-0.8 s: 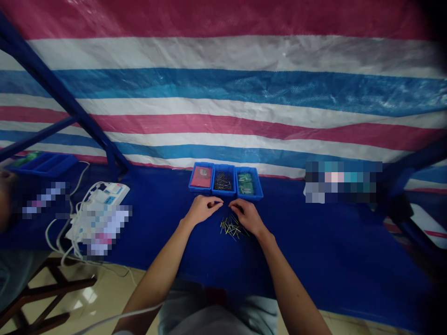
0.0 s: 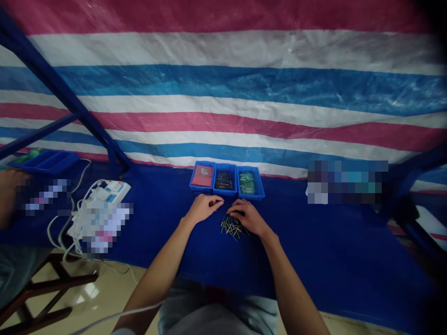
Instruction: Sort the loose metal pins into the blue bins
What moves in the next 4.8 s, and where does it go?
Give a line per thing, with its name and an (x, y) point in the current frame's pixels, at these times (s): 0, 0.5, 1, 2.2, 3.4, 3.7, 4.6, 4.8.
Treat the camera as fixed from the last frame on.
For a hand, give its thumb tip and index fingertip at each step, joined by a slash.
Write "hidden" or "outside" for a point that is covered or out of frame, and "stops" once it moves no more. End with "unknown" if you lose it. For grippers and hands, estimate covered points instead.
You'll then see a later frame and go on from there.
right hand: (230, 213)/(227, 214) (230, 213)/(229, 216) (228, 215)/(227, 214) (232, 206)/(230, 207) (230, 205)/(226, 206) (231, 205)/(227, 206) (231, 204)/(231, 209) (230, 206)/(227, 204)

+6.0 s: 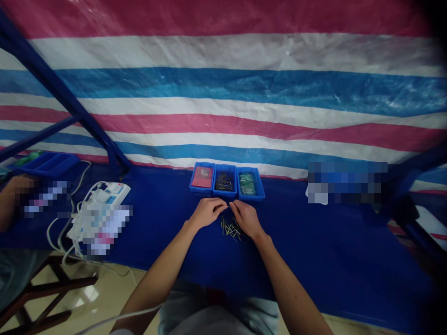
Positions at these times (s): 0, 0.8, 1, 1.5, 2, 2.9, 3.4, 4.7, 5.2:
thin metal pin: (228, 205) (226, 205) (227, 205) (228, 205) (228, 205) (228, 205) (228, 205) (216, 188) hidden
left hand: (227, 206)/(229, 209) (225, 204)/(226, 207) (225, 204)/(226, 207) (225, 204)/(226, 207) (226, 204)/(226, 207) (226, 204)/(226, 207) (225, 204)/(226, 207) (214, 192)/(214, 186) (226, 207)/(228, 206)
right hand: (231, 204)/(234, 213) (230, 207)/(225, 204) (231, 206)/(225, 206) (232, 205)/(229, 211) (231, 205)/(234, 216) (232, 204)/(230, 208) (233, 204)/(230, 206) (232, 204)/(231, 206) (235, 208)/(233, 210)

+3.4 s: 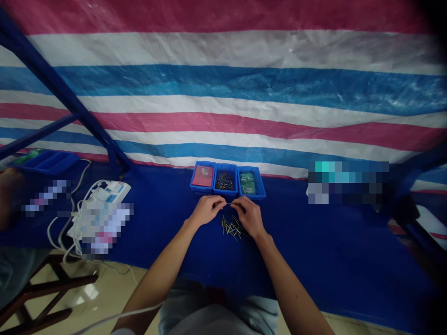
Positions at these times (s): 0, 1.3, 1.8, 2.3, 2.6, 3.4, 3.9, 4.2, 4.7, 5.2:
thin metal pin: (228, 204) (217, 187) hidden hidden hidden hidden hidden hidden hidden hidden
left hand: (226, 203)/(226, 206) (215, 191)/(215, 185) (227, 206)/(229, 205) (230, 214)/(234, 210) (231, 215)/(234, 211) (231, 211)/(232, 211) (226, 206)/(226, 206) stops

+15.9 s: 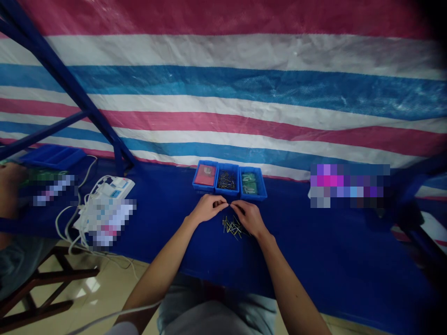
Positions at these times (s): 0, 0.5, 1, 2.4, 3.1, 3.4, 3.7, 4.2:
thin metal pin: (230, 205) (229, 205) (229, 206) (229, 203) (228, 202) (220, 192) (215, 187) (217, 186)
left hand: (227, 205)/(227, 207) (227, 205)/(227, 207) (227, 205)/(227, 207) (227, 203)/(227, 206) (227, 201)/(227, 204) (219, 193)/(220, 194) (213, 188)/(214, 187) (214, 189)/(216, 187)

